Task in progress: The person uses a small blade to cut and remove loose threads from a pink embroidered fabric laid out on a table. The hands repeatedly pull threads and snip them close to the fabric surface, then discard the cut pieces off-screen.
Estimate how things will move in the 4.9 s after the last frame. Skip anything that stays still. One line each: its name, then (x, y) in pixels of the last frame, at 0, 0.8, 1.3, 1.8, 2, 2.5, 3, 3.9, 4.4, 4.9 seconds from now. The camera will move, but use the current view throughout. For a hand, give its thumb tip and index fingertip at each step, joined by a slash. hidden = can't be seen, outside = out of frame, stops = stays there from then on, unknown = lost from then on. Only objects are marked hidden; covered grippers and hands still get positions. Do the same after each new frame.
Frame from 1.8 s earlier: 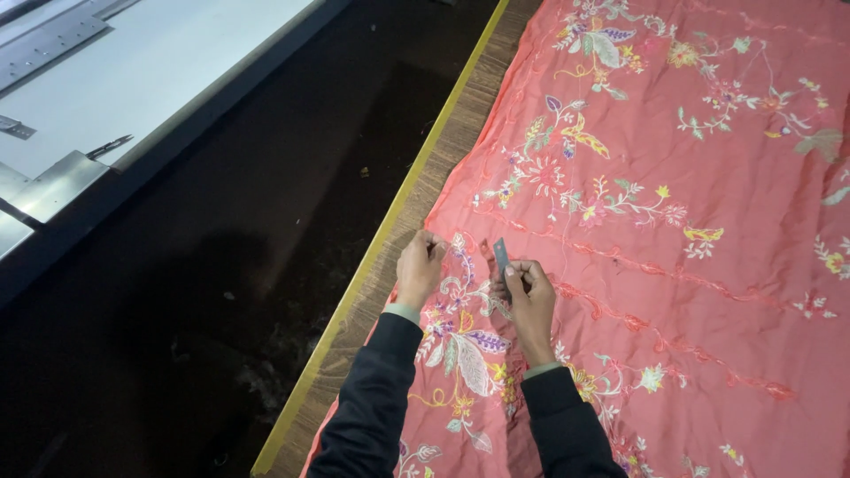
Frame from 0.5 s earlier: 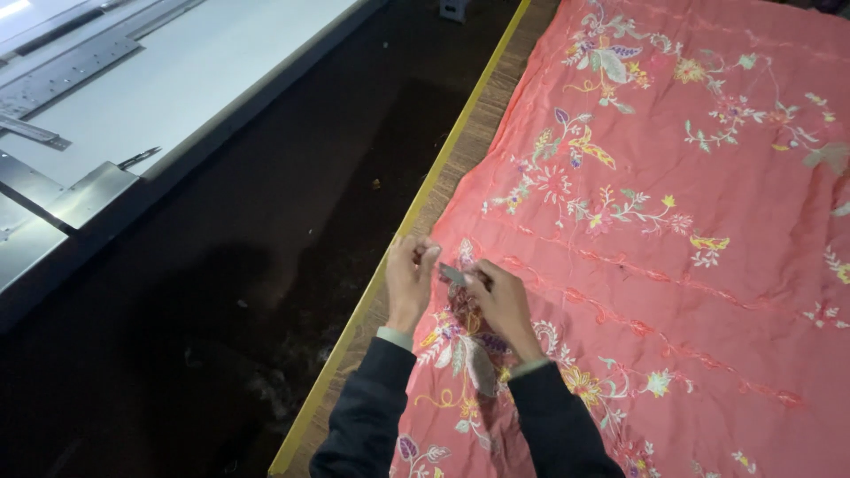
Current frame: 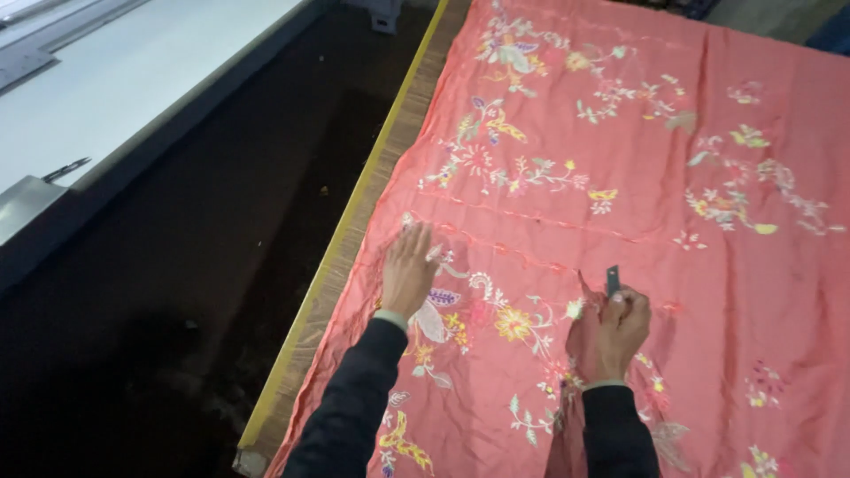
small metal blade: (614, 281) (625, 293) (681, 309) outside outside (598, 464) (485, 223) (591, 380) (572, 337) (472, 172)
pink embroidered fabric: (598, 252) (632, 211) (615, 242) (604, 398) (600, 362) (600, 362) (600, 362) (646, 319) (635, 332) (635, 332)
wisp of loose white threads: hidden hidden hidden hidden hidden (378, 376) (370, 364) (441, 278) (468, 246) (397, 255)
left hand: (442, 258)/(431, 225) (434, 263)/(420, 228) (428, 251)/(409, 218) outside (420, 405)/(394, 383) (383, 376)/(385, 382) (372, 367)/(381, 367) (496, 256)/(492, 256) (467, 241)/(469, 249) (395, 249)/(402, 261)
right hand: (613, 299)/(622, 297) (637, 307)/(633, 303) (688, 322)/(683, 324) outside outside outside (494, 228)/(494, 241) (593, 402)/(590, 404) (577, 356)/(574, 366) (473, 188)/(473, 183)

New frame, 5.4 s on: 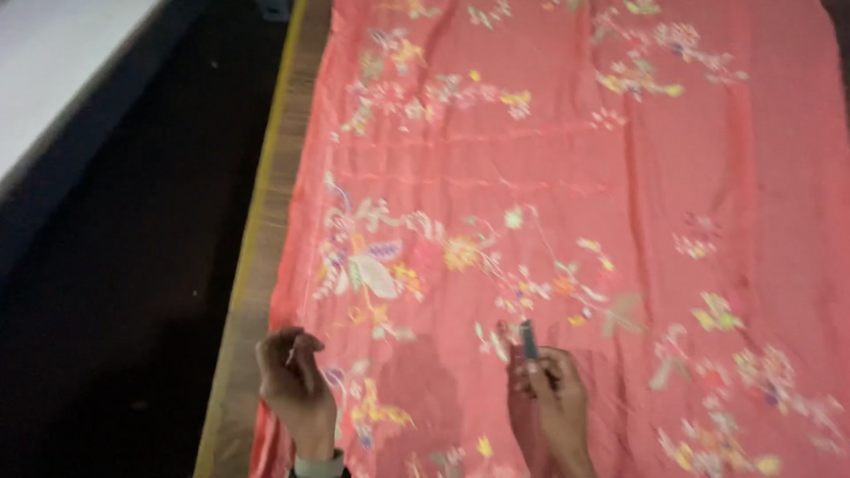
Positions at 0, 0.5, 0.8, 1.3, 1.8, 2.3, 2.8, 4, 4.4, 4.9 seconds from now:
small metal blade: (529, 341) (624, 389) (631, 368) (557, 199) (565, 200) (531, 199) (550, 207) (592, 282) (610, 279) (633, 256)
pink embroidered fabric: (564, 239) (564, 239) (564, 239) (561, 229) (564, 218) (562, 220) (566, 223) (572, 257) (575, 263) (555, 242)
wisp of loose white threads: (295, 348) (405, 283) (453, 255) (514, 219) (535, 226) (532, 228) (540, 234) hidden hidden hidden
left hand: (296, 338)/(300, 336) (525, 258)/(525, 252) (546, 221)/(522, 220) (522, 220)/(516, 215) (525, 220)/(537, 228) (534, 234)/(546, 230) (535, 244)/(549, 239) (547, 295)/(538, 282) (561, 289)/(559, 283) (575, 275)/(569, 274)
right hand: (532, 365)/(536, 356) (623, 407)/(625, 401) (632, 388)/(632, 386) (566, 213)/(567, 214) (573, 217)/(572, 217) (552, 202)/(546, 201) (568, 214)/(564, 209) (605, 298)/(599, 289) (617, 297)/(613, 292) (641, 274)/(641, 270)

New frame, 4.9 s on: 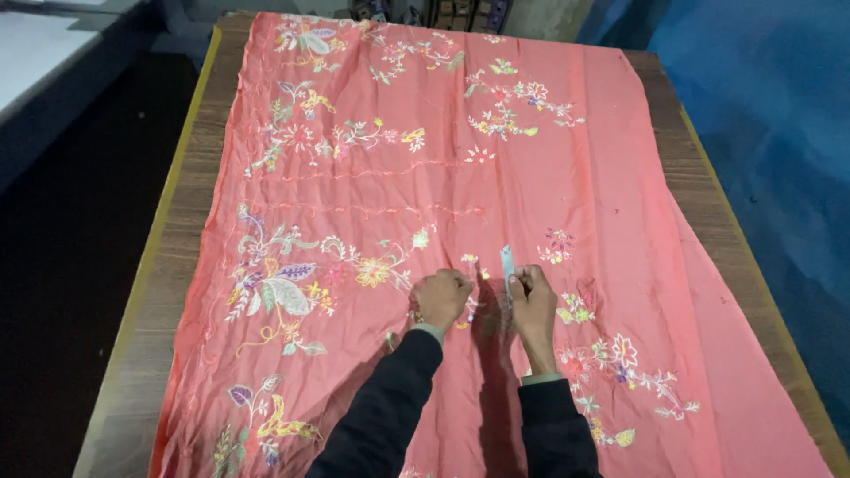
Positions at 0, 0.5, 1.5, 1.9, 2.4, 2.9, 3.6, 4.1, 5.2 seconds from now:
small metal blade: (507, 264) (472, 255) (439, 281) (435, 289) (448, 282) (492, 274) (430, 289) (437, 313) (357, 237)
pink embroidered fabric: (452, 259) (446, 260) (452, 270) (449, 268) (450, 268) (452, 270) (459, 275) (459, 275) (439, 242)
wisp of loose white threads: hidden hidden (425, 282) (421, 283) (421, 288) (399, 285) (365, 290) hidden (320, 272)
left hand: (469, 285)/(466, 285) (464, 278)/(468, 275) (426, 279)/(430, 282) (421, 281)/(427, 283) (418, 285)/(425, 286) (398, 284)/(403, 283) (369, 293)/(369, 287) (372, 289)/(365, 259) (319, 275)/(331, 273)
right hand: (514, 278)/(515, 275) (487, 263)/(484, 259) (449, 289)/(444, 283) (445, 298)/(443, 294) (459, 300)/(455, 287) (503, 291)/(500, 279) (439, 302)/(436, 290) (448, 327)/(444, 320) (364, 255)/(360, 240)

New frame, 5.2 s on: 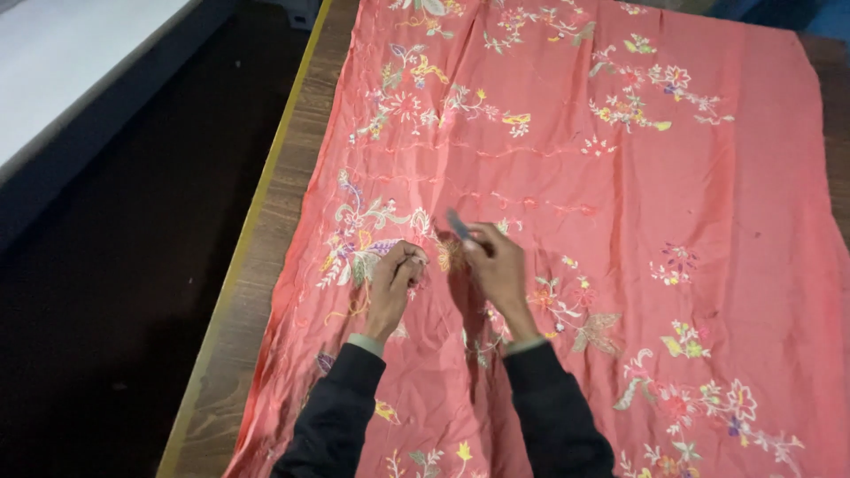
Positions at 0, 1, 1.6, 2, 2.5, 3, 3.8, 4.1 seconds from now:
small metal blade: (458, 227) (534, 287) (487, 306) (486, 264) (477, 277) (525, 347) stops
pink embroidered fabric: (558, 252) (552, 272) (557, 269) (554, 262) (546, 292) stops
wisp of loose white threads: (417, 259) hidden (470, 290) (440, 268) (408, 286) (403, 358) outside outside
left hand: (415, 262)/(427, 261) (476, 301)/(476, 297) (469, 294)/(473, 289) (439, 266)/(446, 264) (413, 293)/(415, 290) (397, 361)/(391, 358) (122, 470)/outside outside
right hand: (462, 247)/(460, 231) (537, 305)/(541, 292) (499, 316)/(494, 305) (498, 286)/(495, 269) (491, 296)/(485, 278) (532, 370)/(536, 356) stops

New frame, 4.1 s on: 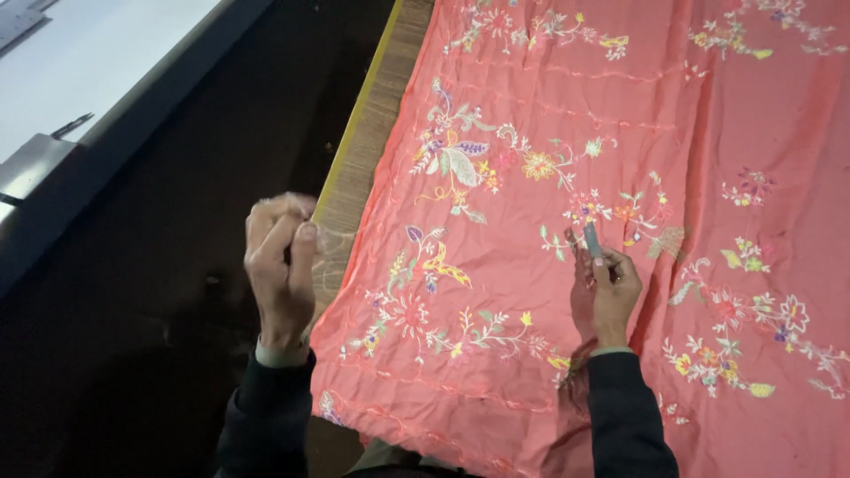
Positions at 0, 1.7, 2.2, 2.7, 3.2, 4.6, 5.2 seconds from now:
small metal blade: (592, 242) (674, 323) (767, 383) (847, 403) outside (758, 388) (841, 326)
left hand: (303, 221)/(308, 253) (303, 239)/(310, 183) (669, 365)/(667, 356) (797, 371)/(794, 367) (800, 369)/(799, 359) outside (752, 218)/(755, 219)
right hand: (599, 259)/(603, 249) (681, 342)/(677, 338) (768, 402)/(769, 398) (849, 422)/(849, 419) outside (780, 394)/(762, 395) (847, 342)/(843, 342)

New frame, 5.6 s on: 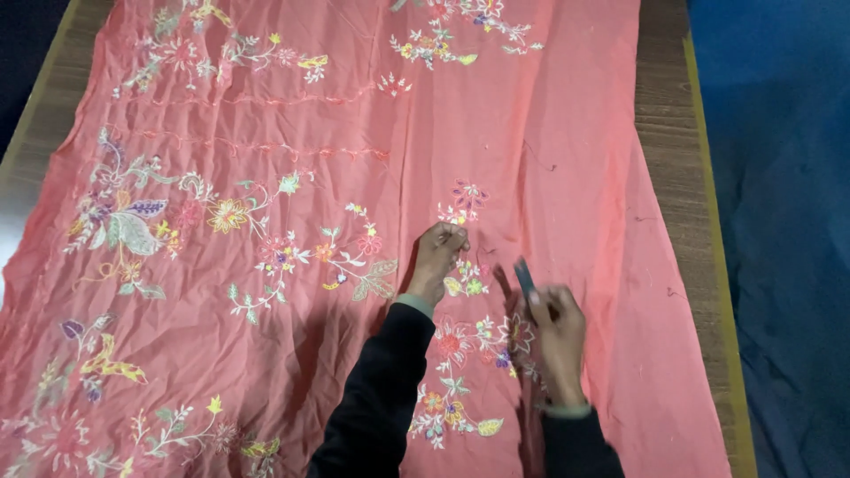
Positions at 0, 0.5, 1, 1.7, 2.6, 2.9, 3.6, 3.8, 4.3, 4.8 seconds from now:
small metal blade: (525, 280) (504, 227) (474, 223) (455, 303) (440, 259) (446, 273) (393, 206) (365, 206) (270, 173) (329, 193)
pink embroidered fabric: (365, 239) (365, 239) (365, 239) (365, 239) (355, 210) (350, 189) (352, 170) stops
left hand: (462, 232)/(463, 234) (459, 234)/(453, 235) (465, 238)/(466, 244) (332, 307)/(331, 310) (86, 294)/(79, 264) (81, 303)/(78, 266) (330, 219)/(333, 220) (314, 224)/(316, 224) (270, 187)/(276, 184) (278, 187)/(273, 182)
right hand: (531, 294)/(532, 296) (513, 242)/(513, 239) (486, 231)/(488, 229) (475, 319)/(477, 319) (442, 276)/(443, 280) (447, 283)/(446, 287) (392, 219)/(391, 218) (370, 220)/(372, 220) (280, 177)/(282, 177) (340, 204)/(339, 205)

